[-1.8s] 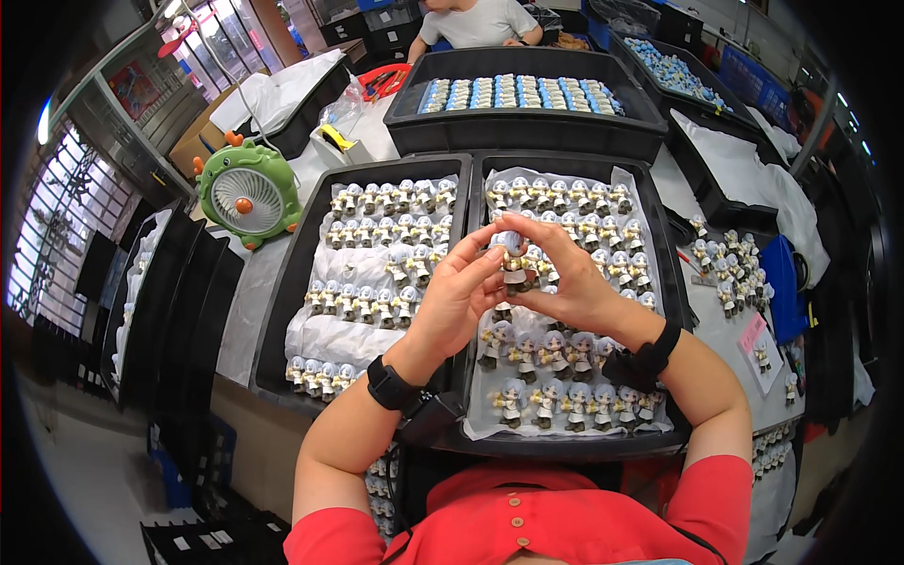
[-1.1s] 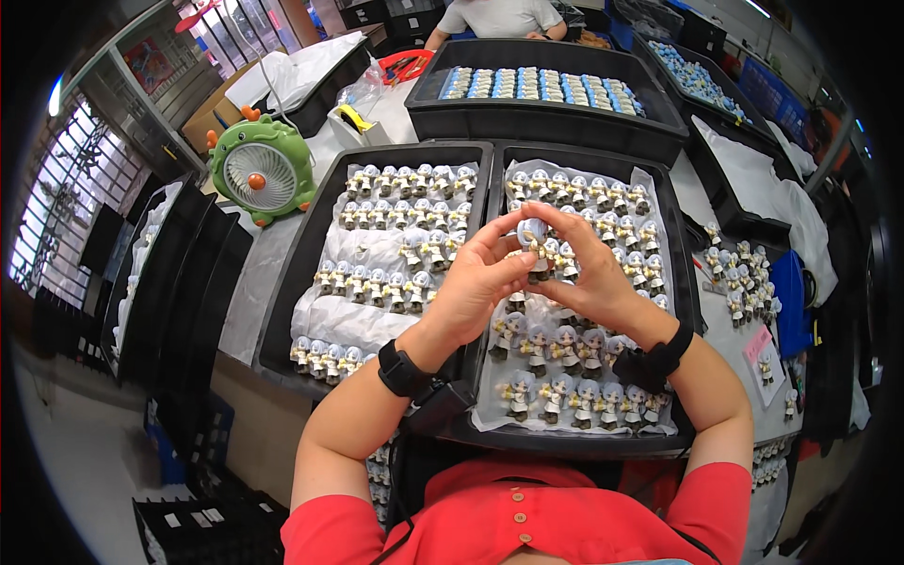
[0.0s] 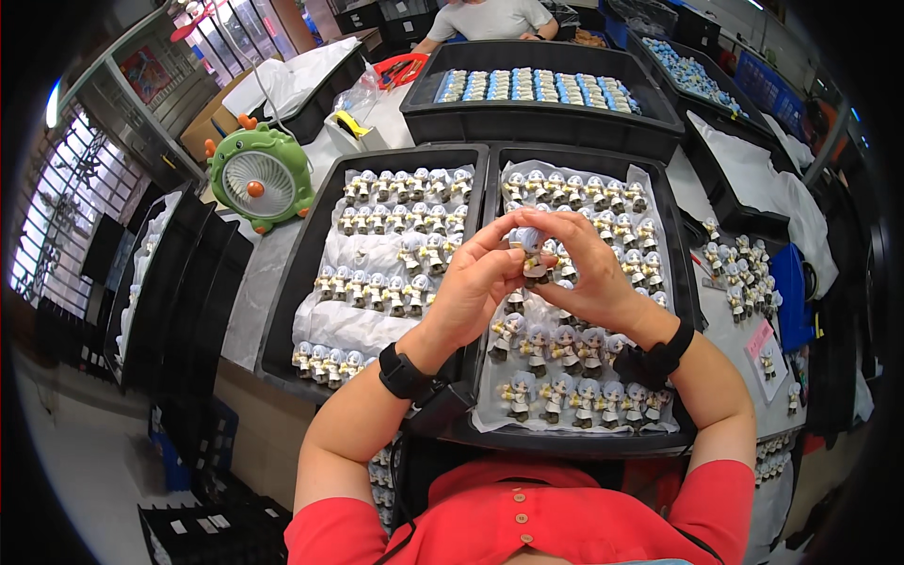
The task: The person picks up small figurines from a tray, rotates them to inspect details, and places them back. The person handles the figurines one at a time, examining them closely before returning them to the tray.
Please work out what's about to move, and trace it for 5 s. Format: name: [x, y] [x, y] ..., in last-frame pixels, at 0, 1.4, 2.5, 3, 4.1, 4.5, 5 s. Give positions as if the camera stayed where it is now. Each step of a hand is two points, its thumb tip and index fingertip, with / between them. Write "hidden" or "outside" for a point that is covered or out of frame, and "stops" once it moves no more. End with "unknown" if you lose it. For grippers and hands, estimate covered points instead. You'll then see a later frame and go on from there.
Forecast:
white-haired figurine: [528, 253] [536, 248] [532, 255] [534, 256] [518, 235] [383, 196] [389, 244]
left hand: [514, 249]/[526, 213] [508, 242]/[530, 217] [521, 243]/[546, 225] [523, 248]/[549, 220] [501, 225]/[514, 209] [388, 190]/[385, 185] [398, 243]/[385, 227]
right hand: [538, 280]/[529, 211] [528, 292]/[545, 193] [529, 302]/[537, 192] [527, 300]/[536, 197] [537, 272]/[546, 208] [554, 240]/[564, 185] [562, 224]/[570, 173]

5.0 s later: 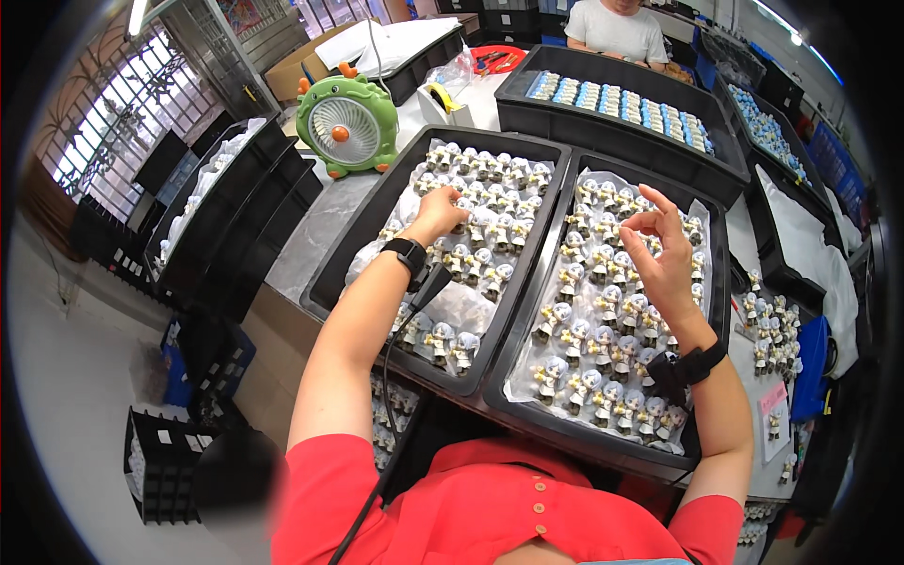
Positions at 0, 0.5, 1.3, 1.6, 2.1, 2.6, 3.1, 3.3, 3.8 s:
white-haired figurine: [600, 263] [600, 263] [600, 263] [600, 263] [604, 256] [607, 248] [590, 245] [599, 241] [600, 237]
left hand: [467, 217]/[457, 200] [477, 228]/[479, 205] [484, 225]/[480, 202] [511, 185]/[510, 174] [626, 309]/[630, 300] [615, 289]/[621, 283] [586, 242]/[590, 241] [587, 245]/[593, 237] [591, 253]/[592, 233]
right hand: [627, 231]/[643, 187] [625, 232]/[638, 188] [625, 232]/[633, 191] [613, 256]/[613, 232] [608, 281]/[606, 240] [602, 270]/[606, 224] [604, 266]/[628, 190] [597, 274]/[621, 193] [596, 271]/[624, 190]

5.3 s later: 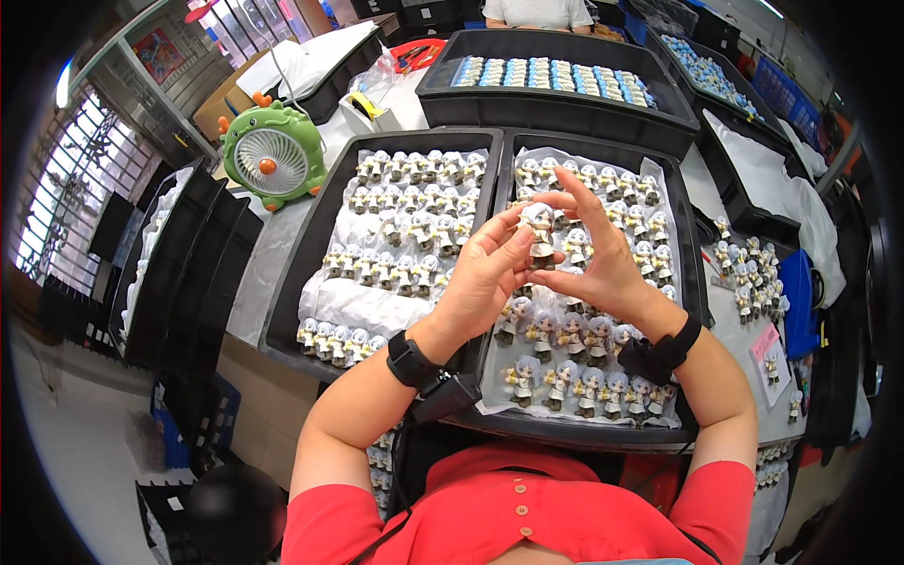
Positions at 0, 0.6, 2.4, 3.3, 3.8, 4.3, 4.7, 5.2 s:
white-haired figurine: [540, 233] [542, 231] [542, 231] [533, 251] [535, 249] [535, 257] [542, 246] [543, 242]
right hand: [540, 276]/[559, 170] [542, 276]/[563, 167] [541, 273]/[552, 177] [534, 285]/[531, 204] [529, 289]/[536, 201] [530, 293]/[531, 219] [534, 283]/[536, 210] [532, 280]/[536, 204]

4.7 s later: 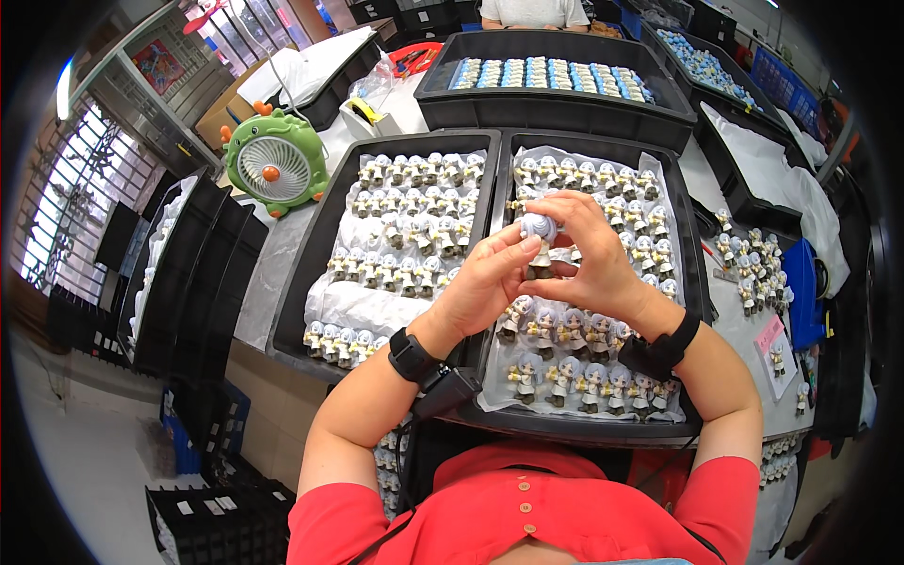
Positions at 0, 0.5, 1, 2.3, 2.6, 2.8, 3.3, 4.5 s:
white-haired figurine: [538, 243] [539, 240] [536, 236] [356, 216] [377, 227] [381, 225] [387, 228] hidden
left hand: [532, 236]/[557, 224] [524, 227]/[554, 223] [524, 229]/[549, 218] [367, 209]/[356, 208] [387, 223]/[373, 221] [390, 218]/[375, 215] [393, 230]/[379, 219] [403, 211]/[392, 189]
right hand: [532, 280]/[531, 208] [531, 277]/[531, 202] [529, 278]/[533, 195] [561, 223]/[562, 176] [562, 220]/[561, 178] [561, 220]/[557, 190] [560, 222]/[554, 197] [549, 250]/[544, 224]

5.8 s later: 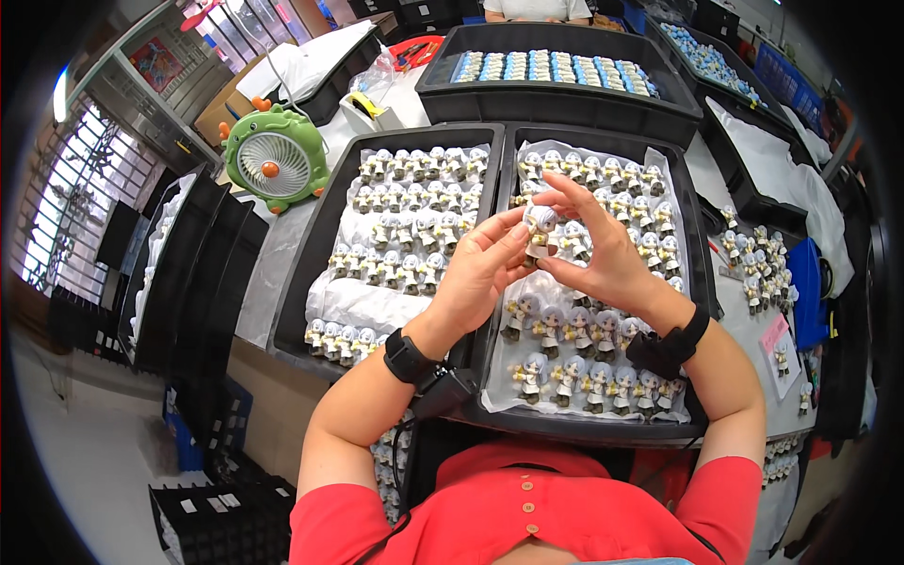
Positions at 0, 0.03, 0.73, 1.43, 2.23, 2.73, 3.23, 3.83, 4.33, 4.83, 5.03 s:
right hand: [552, 257]/[550, 171] [551, 258]/[550, 171] [544, 279]/[549, 174] [537, 279]/[532, 197] [538, 279]/[533, 197] [539, 277]/[538, 189] [536, 278]/[537, 190] [539, 277]/[538, 190] [538, 276]/[542, 184] [542, 277]/[547, 176] [543, 276]/[553, 171]

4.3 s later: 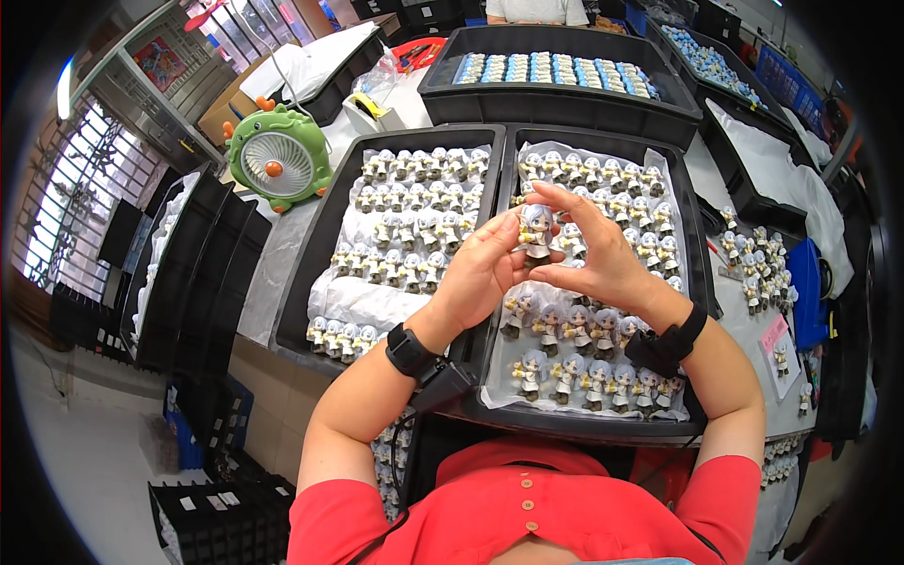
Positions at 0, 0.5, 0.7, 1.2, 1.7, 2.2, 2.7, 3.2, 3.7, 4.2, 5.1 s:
white-haired figurine: [535, 233] [539, 234] [542, 235] [539, 246] [533, 245] [540, 249] [531, 243] [528, 241] [530, 242] [432, 184] [365, 221]
left hand: [512, 217]/[541, 201] [519, 220]/[541, 204] [514, 221]/[536, 211] [528, 228]/[555, 215] [516, 234]/[552, 208] [537, 271]/[561, 221] [524, 254]/[552, 210] [511, 239]/[546, 208] [514, 238]/[545, 211] [425, 174]/[424, 151] [375, 219]/[362, 207]
right hand: [536, 274]/[539, 184] [540, 275]/[543, 177] [541, 274]/[550, 171] [535, 281]/[534, 184] [535, 284]/[531, 188] [538, 270]/[538, 185] [535, 275]/[538, 185] [536, 275]/[532, 190] [535, 276]/[527, 201] [538, 261]/[534, 186] [549, 238]/[543, 195]

